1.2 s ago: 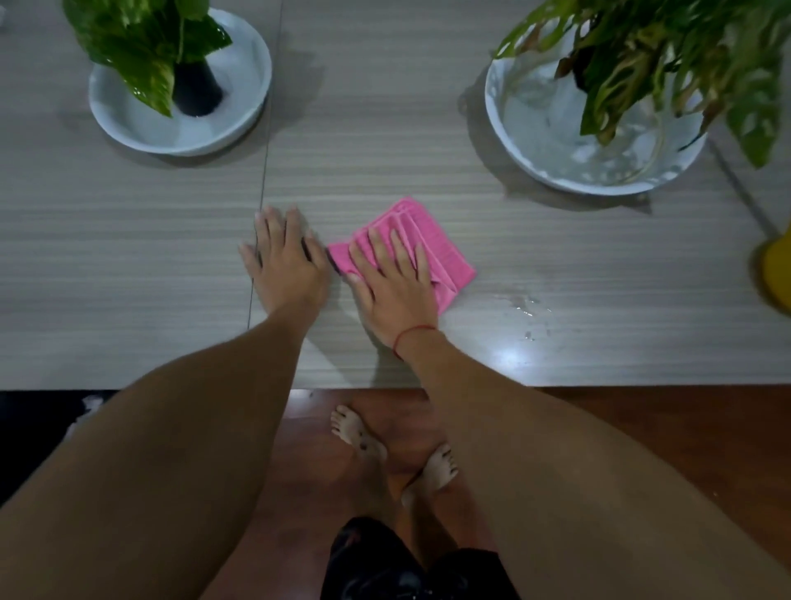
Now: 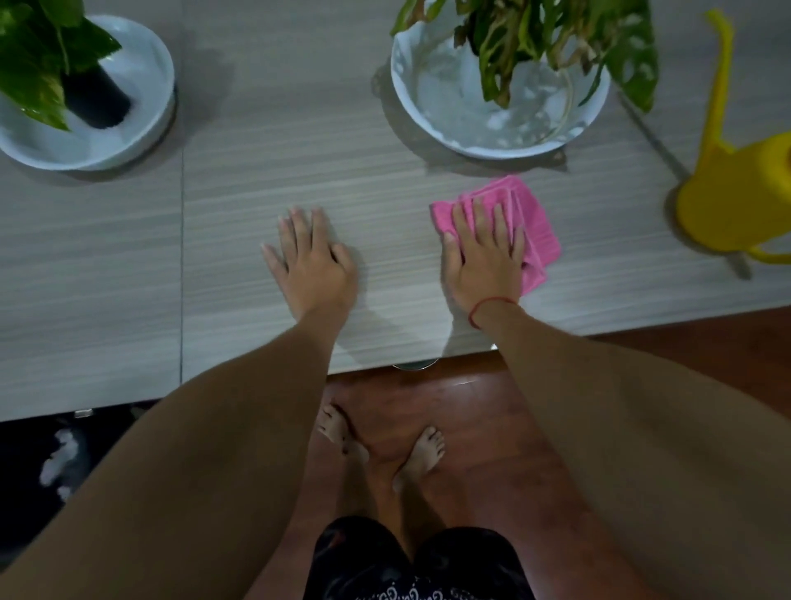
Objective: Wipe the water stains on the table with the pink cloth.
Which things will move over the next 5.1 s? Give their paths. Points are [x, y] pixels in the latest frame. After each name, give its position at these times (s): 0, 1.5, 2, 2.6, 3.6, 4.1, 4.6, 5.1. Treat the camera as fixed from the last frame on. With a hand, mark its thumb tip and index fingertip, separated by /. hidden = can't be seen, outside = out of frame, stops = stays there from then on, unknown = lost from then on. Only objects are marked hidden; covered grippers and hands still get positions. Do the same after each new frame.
pink cloth: [499, 233] [481, 244] [517, 270] [487, 221] [421, 215] [377, 195] [419, 177] [383, 172]
left hand: [329, 245]/[311, 209] [328, 243]/[310, 207] [329, 244]/[310, 208] [340, 213]/[319, 184] [285, 195]/[275, 174] [278, 200]/[265, 170] [279, 201]/[266, 170] [252, 196]/[239, 167]
right hand: [452, 235]/[463, 202] [432, 237]/[447, 205] [467, 247]/[491, 220] [438, 206]/[457, 177] [379, 222]/[384, 190] [332, 200]/[341, 166] [375, 168]/[388, 137] [342, 179]/[344, 147]

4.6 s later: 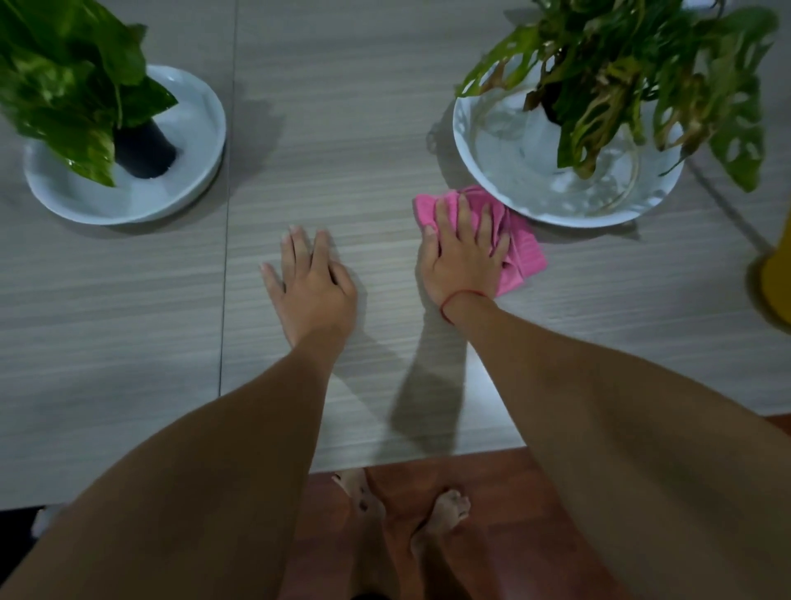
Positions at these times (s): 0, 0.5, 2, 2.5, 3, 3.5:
pink cloth: [480, 240] [443, 234] [383, 230] [317, 269] [276, 278] [248, 309]
left hand: [330, 262]/[316, 228] [302, 256]/[288, 224] [163, 292]/[147, 265] [149, 312]/[133, 284] [172, 295]/[177, 309] [202, 299]/[202, 315]
right hand: [434, 230]/[447, 197] [399, 241]/[401, 207] [333, 237]/[335, 203] [284, 291]/[271, 257] [258, 246]/[272, 230] [256, 329]/[279, 308]

